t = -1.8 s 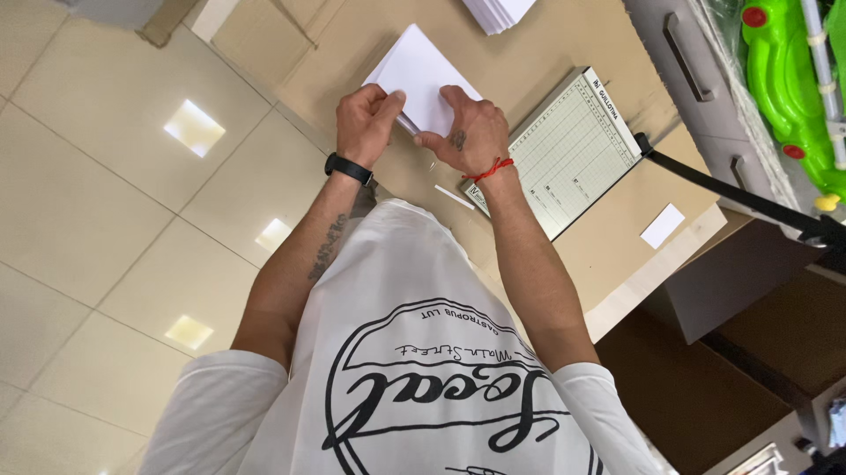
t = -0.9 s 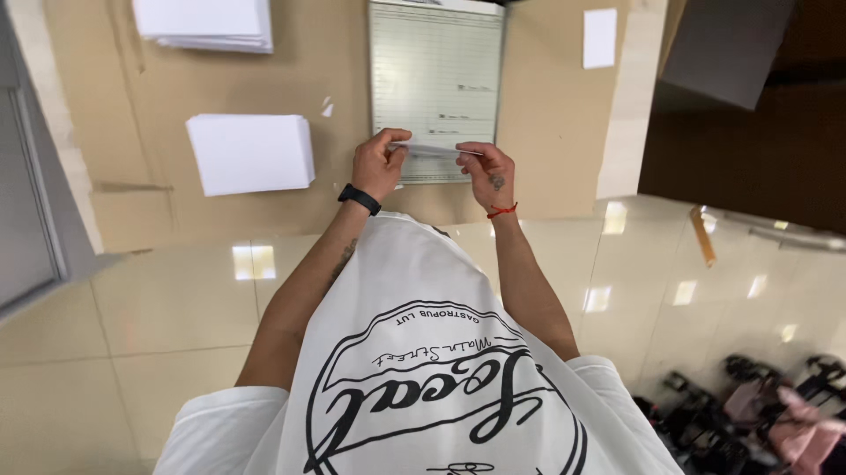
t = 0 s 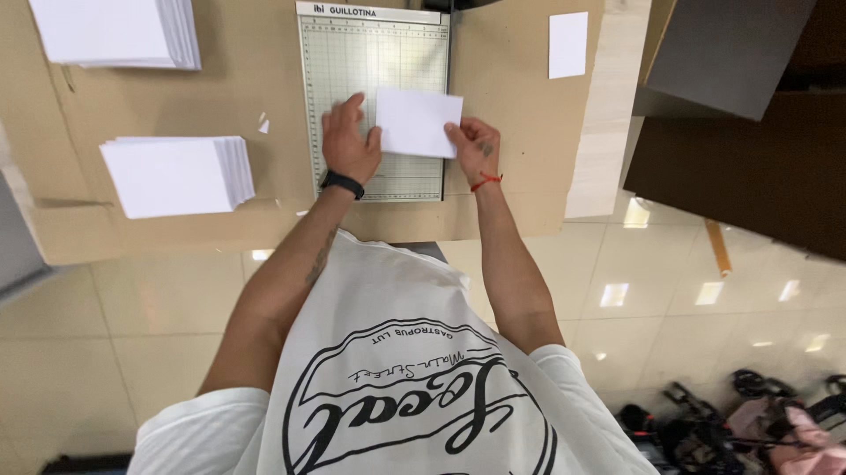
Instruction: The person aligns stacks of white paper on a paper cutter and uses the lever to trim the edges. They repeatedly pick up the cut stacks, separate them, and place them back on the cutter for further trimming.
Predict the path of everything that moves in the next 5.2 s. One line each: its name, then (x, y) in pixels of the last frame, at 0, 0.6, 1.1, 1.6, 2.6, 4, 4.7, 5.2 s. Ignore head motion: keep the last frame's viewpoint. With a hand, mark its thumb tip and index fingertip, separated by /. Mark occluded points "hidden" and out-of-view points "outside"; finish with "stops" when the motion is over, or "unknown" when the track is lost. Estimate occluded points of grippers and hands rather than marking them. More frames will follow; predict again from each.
black paper cutter lever: outside outside outside outside outside (436, 153) (495, 67) outside
thin stack of white paper: (418, 123) (440, 81) (440, 80) (441, 80) (440, 78) (439, 85) (430, 90) (443, 88)
left hand: (373, 124)/(368, 107) (418, 102)/(428, 80) (417, 101)/(424, 79) (418, 101)/(425, 80) (431, 100)/(439, 72) (434, 94)/(435, 69) (425, 100)/(429, 73) (428, 99)/(432, 75)
right hand: (443, 122)/(446, 122) (472, 79)/(473, 85) (470, 77)/(468, 86) (470, 77)/(468, 84) (522, 0)/outside (424, 235)/(432, 243) (525, 93)/(480, 137) (484, 83)/(475, 87)

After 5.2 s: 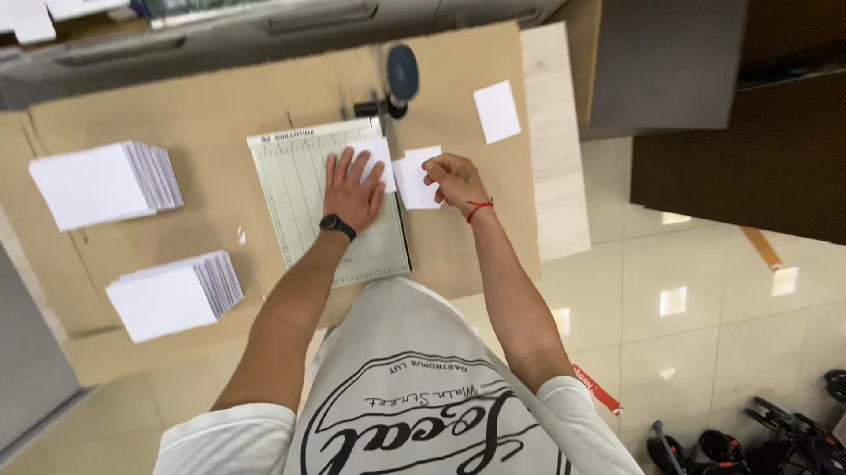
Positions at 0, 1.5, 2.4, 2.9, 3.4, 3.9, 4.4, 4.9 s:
thin stack of white paper: (397, 172) (460, 285) (358, 240) (361, 239) (514, 124) (492, 105) stops
left hand: (385, 184)/(383, 164) (445, 285)/(456, 257) (339, 244)/(349, 234) (350, 243)/(356, 231) (365, 245)/(365, 234) (366, 249)/(365, 242) (348, 282)/(345, 272) (263, 320)/(262, 310)
right hand: (424, 166)/(419, 170) (471, 300)/(471, 300) (359, 249)/(357, 236) (365, 247)/(364, 235) (515, 148)/(512, 152) (468, 212)/(465, 221) (347, 282)/(347, 281) (215, 310)/(194, 289)

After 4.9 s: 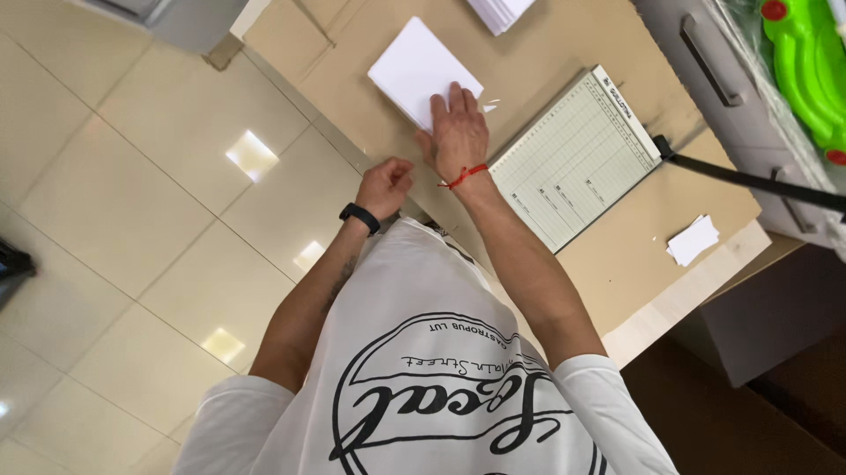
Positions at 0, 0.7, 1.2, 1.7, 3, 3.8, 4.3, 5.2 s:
left hand: (410, 175)/(414, 167) (394, 110)/(393, 91) (386, 103)/(385, 83) (378, 102)/(375, 76) (378, 83)/(376, 67) (388, 79)/(386, 60) (387, 91)/(383, 54) (393, 91)/(387, 56)
right hand: (418, 133)/(434, 103) (420, 119)/(437, 93) (411, 120)/(434, 94) (422, 116)/(435, 91) (405, 93)/(441, 85) (403, 96)/(438, 86) (421, 85)/(439, 87) (404, 100)/(441, 83)

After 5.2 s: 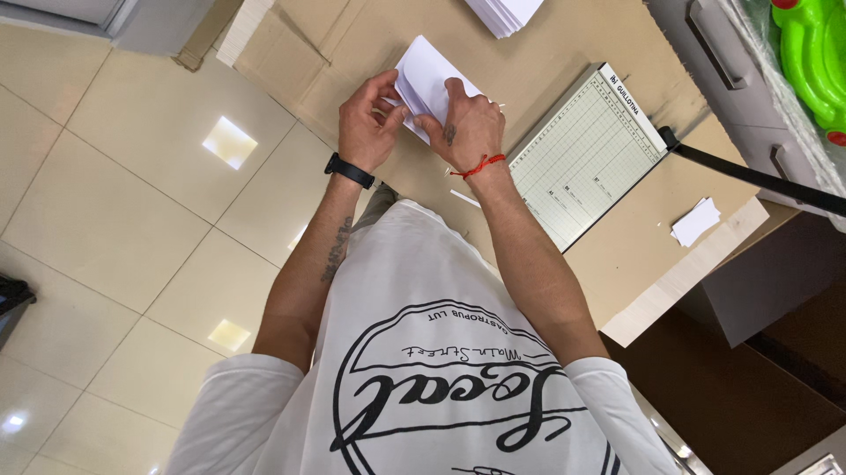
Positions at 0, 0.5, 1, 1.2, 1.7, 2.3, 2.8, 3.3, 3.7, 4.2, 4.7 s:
thin stack of white paper: (432, 77) (433, 81) (448, 93) (509, 133) (541, 206) (530, 209) (572, 207) (618, 176) (618, 179) (622, 181) (628, 182)
left hand: (406, 108)/(397, 73) (386, 90)/(397, 80) (414, 78)/(411, 76) (474, 112)/(476, 109) (512, 184)/(527, 184) (512, 183)/(511, 188) (538, 179)/(547, 153) (585, 173)/(612, 160) (586, 180)/(613, 164) (595, 181)/(618, 166) (595, 182)/(618, 168)
right hand: (416, 115)/(453, 92) (420, 118)/(454, 100) (477, 116)/(499, 94) (526, 161)/(534, 150) (556, 227)/(562, 219) (551, 223)/(553, 221) (587, 216)/(586, 214) (630, 191)/(626, 188) (630, 194)/(627, 191) (631, 194)/(628, 192) (582, 241)/(571, 242)

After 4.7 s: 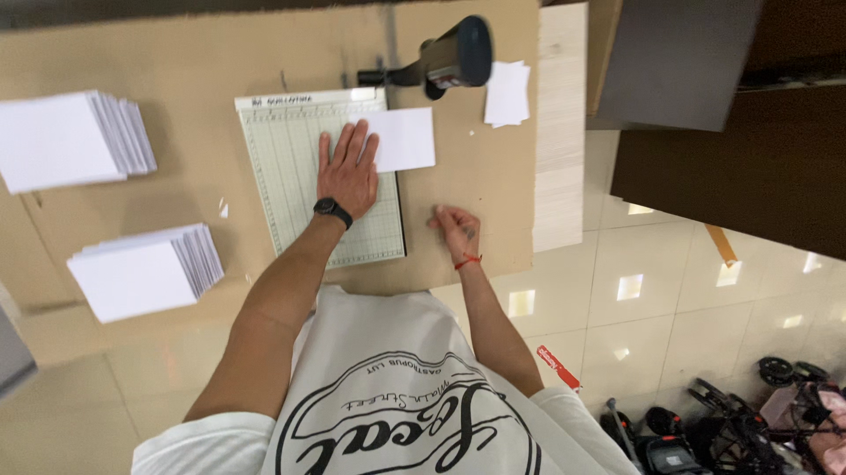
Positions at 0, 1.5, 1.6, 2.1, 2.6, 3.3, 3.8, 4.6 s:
black paper cutter lever: (443, 62) (411, 198) (412, 200) (430, 190) (430, 70) stops
thin stack of white paper: (394, 140) (405, 137) (410, 139) (409, 133) (404, 138) (416, 143) stops
left hand: (376, 162)/(380, 134) (393, 161)/(393, 133) (391, 161)/(390, 133) (391, 156)/(390, 129) (389, 153)/(391, 124) (386, 212)/(383, 180) (316, 264)/(309, 245) (169, 316)/(155, 306)
right hand: (438, 203)/(432, 212) (409, 288)/(411, 289) (409, 284)/(411, 288) (462, 219)/(427, 255) (426, 146)/(417, 159) (434, 157)/(439, 158) (245, 246)/(250, 235) (187, 291)/(159, 268)

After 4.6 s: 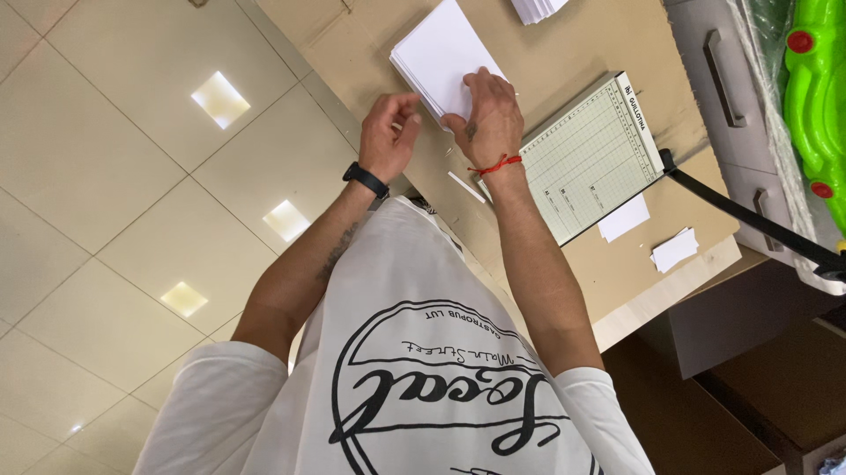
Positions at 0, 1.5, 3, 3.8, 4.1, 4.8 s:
thin stack of white paper: (443, 55) (444, 56) (443, 49) (502, 125) (562, 184) (557, 218)
left hand: (415, 115)/(420, 98) (411, 98)/(400, 65) (408, 81)/(400, 57) (485, 97)/(487, 97) (538, 165)/(545, 166) (539, 194)/(542, 193)
right hand: (444, 118)/(466, 86) (436, 114)/(460, 77) (445, 100)/(460, 72) (520, 133)/(543, 113) (561, 198)/(564, 196) (562, 228)/(564, 226)

